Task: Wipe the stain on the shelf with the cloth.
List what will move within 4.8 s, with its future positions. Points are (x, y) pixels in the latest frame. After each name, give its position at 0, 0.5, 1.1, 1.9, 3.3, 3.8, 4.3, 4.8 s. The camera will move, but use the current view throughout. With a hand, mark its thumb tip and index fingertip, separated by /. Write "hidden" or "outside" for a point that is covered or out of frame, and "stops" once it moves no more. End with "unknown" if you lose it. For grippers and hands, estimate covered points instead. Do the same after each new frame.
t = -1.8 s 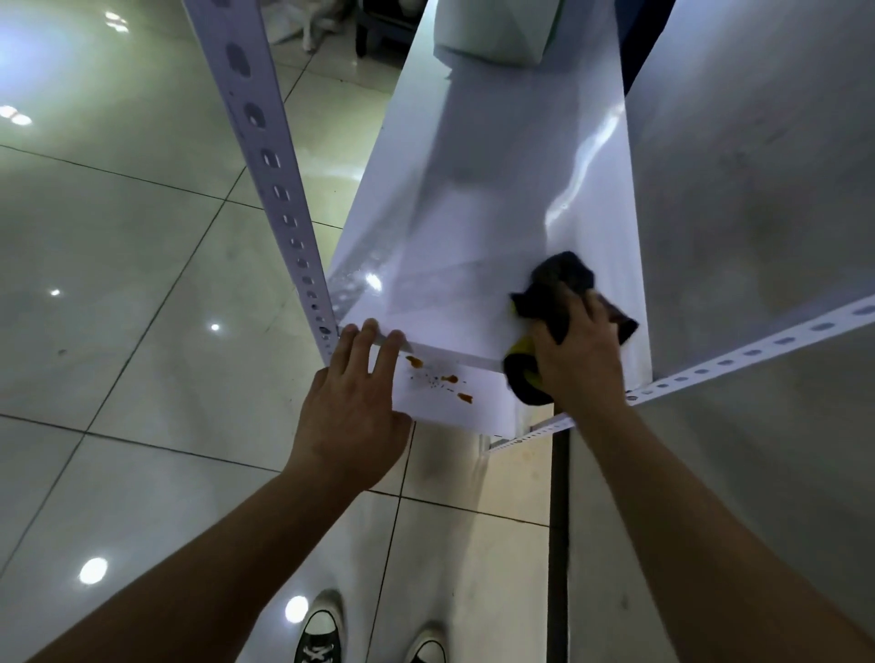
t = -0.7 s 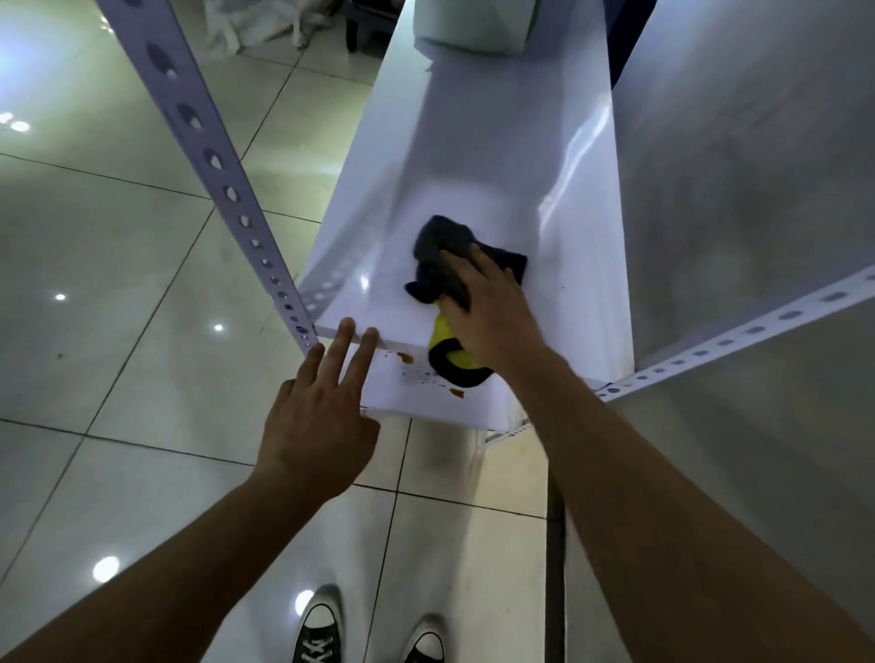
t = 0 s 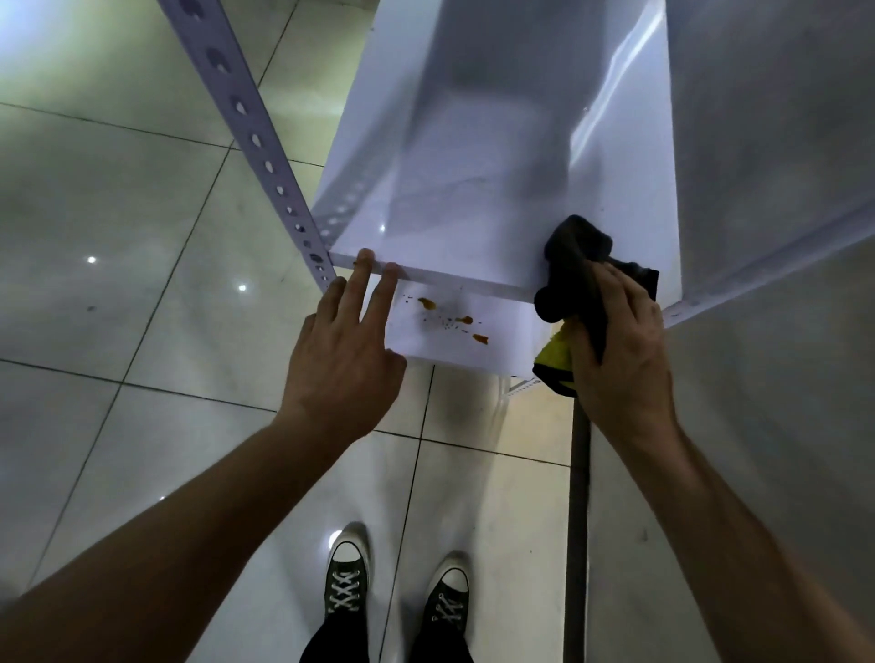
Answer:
dark grey and yellow cloth: (581, 298) (545, 401) (498, 349) (474, 325) (397, 297) (399, 295) (421, 310) (505, 315)
left hand: (395, 348)/(385, 263) (413, 431)/(417, 365) (422, 398)/(426, 352) (411, 389)/(415, 349) (400, 388)/(397, 361) (394, 384)/(394, 364) (397, 387)/(394, 384) (404, 386)/(397, 378)
right hand: (579, 318)/(595, 267) (552, 426)/(566, 382) (499, 360)/(507, 334) (462, 319)/(471, 293) (387, 298)/(381, 277) (385, 296)/(382, 273) (414, 314)/(418, 290) (493, 311)/(506, 293)

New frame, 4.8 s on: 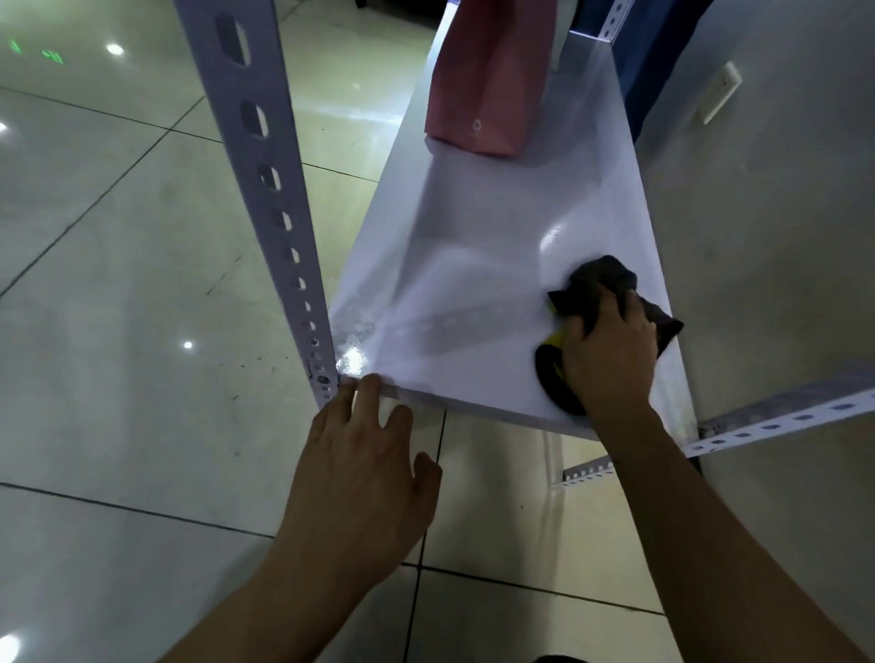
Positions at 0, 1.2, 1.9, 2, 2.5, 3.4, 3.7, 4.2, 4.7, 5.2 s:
dark grey and yellow cloth: (599, 325) (571, 315) (553, 451) (573, 487) hidden hidden hidden hidden hidden hidden
left hand: (422, 455)/(401, 440) (404, 468)/(393, 460) outside/(491, 614) outside unknown
right hand: (580, 315)/(597, 288) (546, 301)/(562, 274) (572, 473)/(573, 403) (610, 539)/(603, 439) unknown

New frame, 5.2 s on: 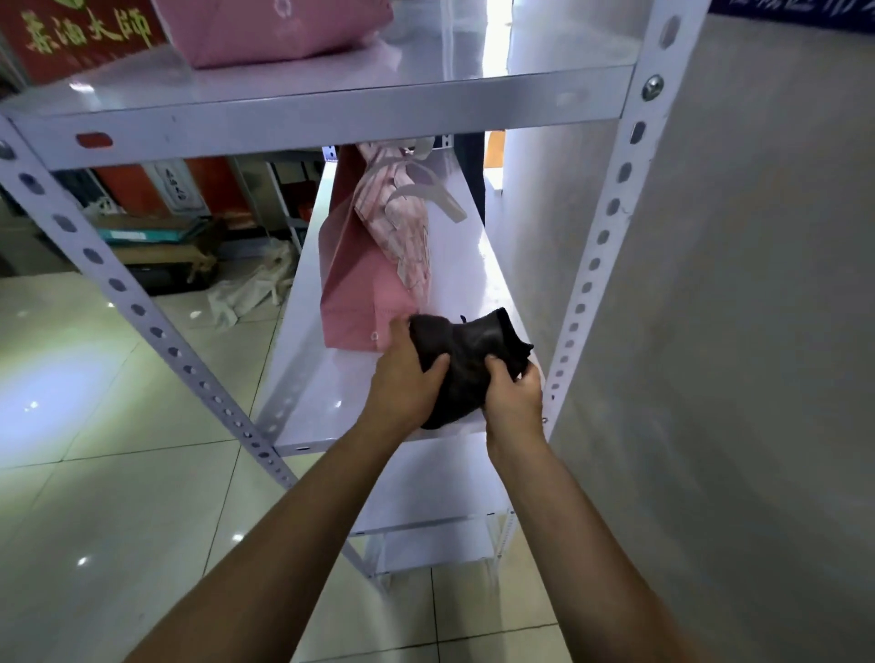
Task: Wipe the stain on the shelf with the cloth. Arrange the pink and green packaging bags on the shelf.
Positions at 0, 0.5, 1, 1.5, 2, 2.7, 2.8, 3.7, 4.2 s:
dark grey and yellow cloth: (468, 361) (470, 368) (486, 366) (485, 373) (464, 387) stops
left hand: (447, 355)/(420, 317) (471, 411)/(480, 376) (476, 397)/(472, 352) (452, 417)/(446, 376) (356, 460)/(356, 432) (4, 580)/(32, 548) outside outside outside
right hand: (486, 360)/(495, 349) (479, 381)/(495, 337) (497, 411)/(507, 349) (486, 420)/(493, 384) (395, 448)/(392, 419) (78, 567)/(57, 547) (34, 585)/(14, 563) outside (26, 263)/(27, 252)

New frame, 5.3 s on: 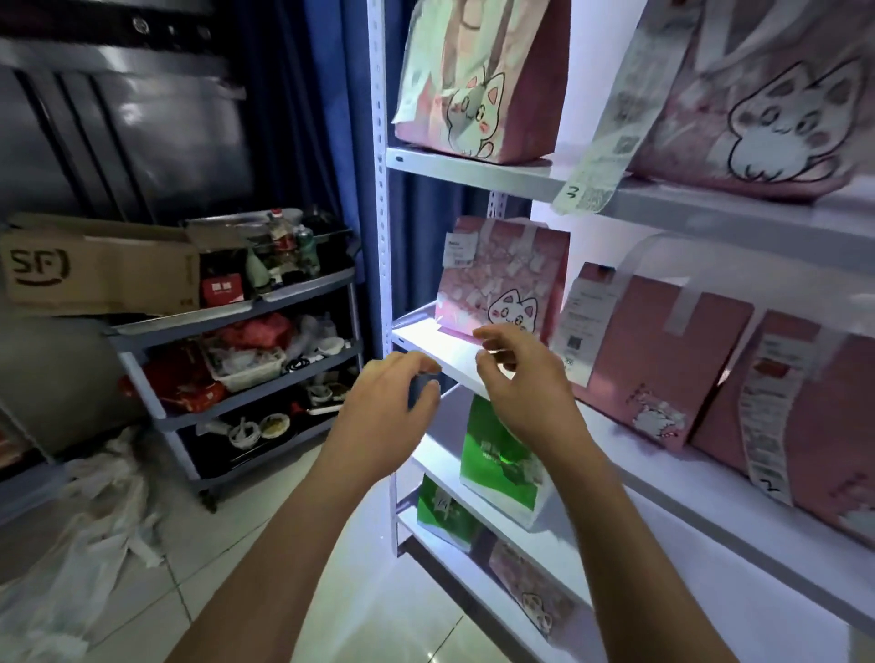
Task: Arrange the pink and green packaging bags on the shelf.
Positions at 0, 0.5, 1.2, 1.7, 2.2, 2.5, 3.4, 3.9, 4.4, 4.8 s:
pink cat bag with red sticker and receipt marked 3: (745, 96) (745, 96) (745, 96) (745, 96) (745, 96) (745, 96) (745, 96) (735, 70) (749, 74) (811, 71)
left hand: (435, 373)/(444, 365) (431, 270)/(442, 266) (371, 227)/(388, 222) (420, 230)/(438, 224) (544, 273)/(567, 266) (604, 175)/(622, 153) (628, 110)/(602, 77) (619, 108)/(603, 88) (636, 117)/(635, 89) (696, 76)/(700, 72)
right hand: (484, 347)/(475, 331) (474, 261)/(472, 247) (424, 219)/(426, 206) (471, 227)/(478, 215) (640, 286)/(638, 271) (831, 230)/(831, 204) outside outside outside unknown

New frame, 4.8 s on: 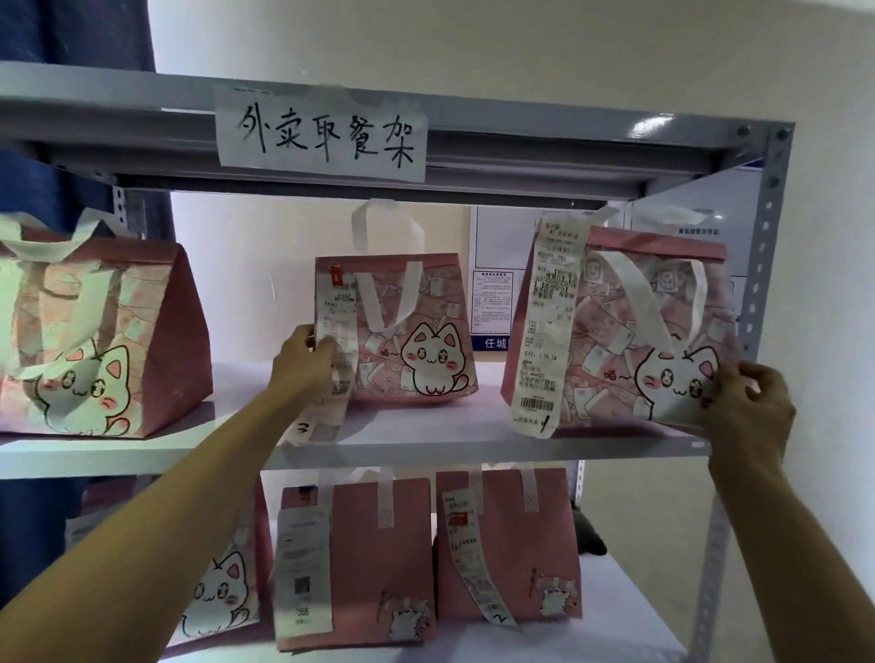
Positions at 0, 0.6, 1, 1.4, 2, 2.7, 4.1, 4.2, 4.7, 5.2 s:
pink cat bag with long barcode receipt marked 1: (622, 328) (673, 338) (643, 336) (503, 323) (313, 330) (298, 326) (295, 334) stops
pink cat bag with red sticker and receipt marked 3: (394, 328) (481, 331) (488, 337) (496, 336) (509, 334) (509, 334) (528, 333) (528, 332) (580, 345) (594, 349)
left hand: (327, 337)/(327, 330) (425, 342)/(424, 332) (435, 344)/(428, 333) (337, 384)/(364, 382) (201, 406)/(204, 381) (214, 423)/(210, 388) (459, 362)/(442, 350) (466, 365)/(454, 353) (499, 379)/(494, 359) (478, 382)/(470, 354)
right hand: (730, 362)/(727, 359) (808, 384)/(804, 380) (778, 375)/(769, 372) (612, 348)/(608, 348) (414, 361)/(408, 361) (380, 367)/(385, 360) (598, 351)/(595, 344) (596, 354)/(591, 350) (649, 372)/(648, 360) (652, 364)/(667, 338)

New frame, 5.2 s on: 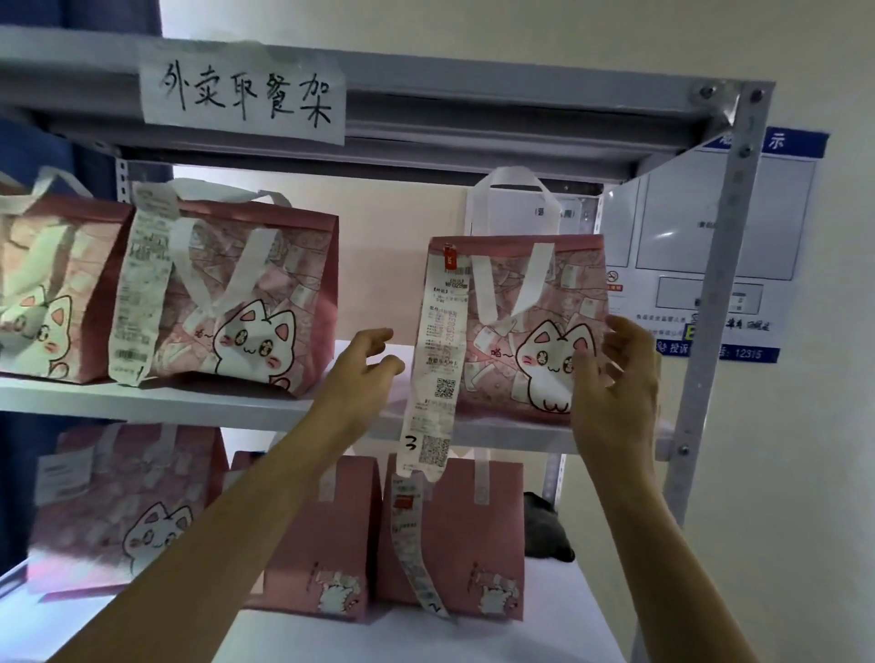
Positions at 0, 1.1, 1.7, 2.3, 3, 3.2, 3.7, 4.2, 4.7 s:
pink cat bag with long barcode receipt marked 1: (230, 294) (230, 294) (216, 294) (243, 295) (148, 290) (111, 287) (16, 187) stops
pink cat bag with red sticker and receipt marked 3: (515, 329) hidden hidden (342, 304) stops
pink cat bag with blue sticker and receipt 046: (55, 287) (55, 287) (109, 299) (92, 290) outside outside outside (160, 338) (288, 322)
left hand: (392, 356)/(392, 327) outside outside outside outside outside outside outside (114, 287)/(125, 307)
right hand: (571, 348)/(592, 321) (345, 415)/(366, 396) (288, 340)/(316, 336) (318, 337)/(324, 333) (219, 327)/(212, 322) (177, 326)/(167, 321) (149, 306)/(144, 305) (205, 263)/(191, 263) (291, 306)/(277, 314)

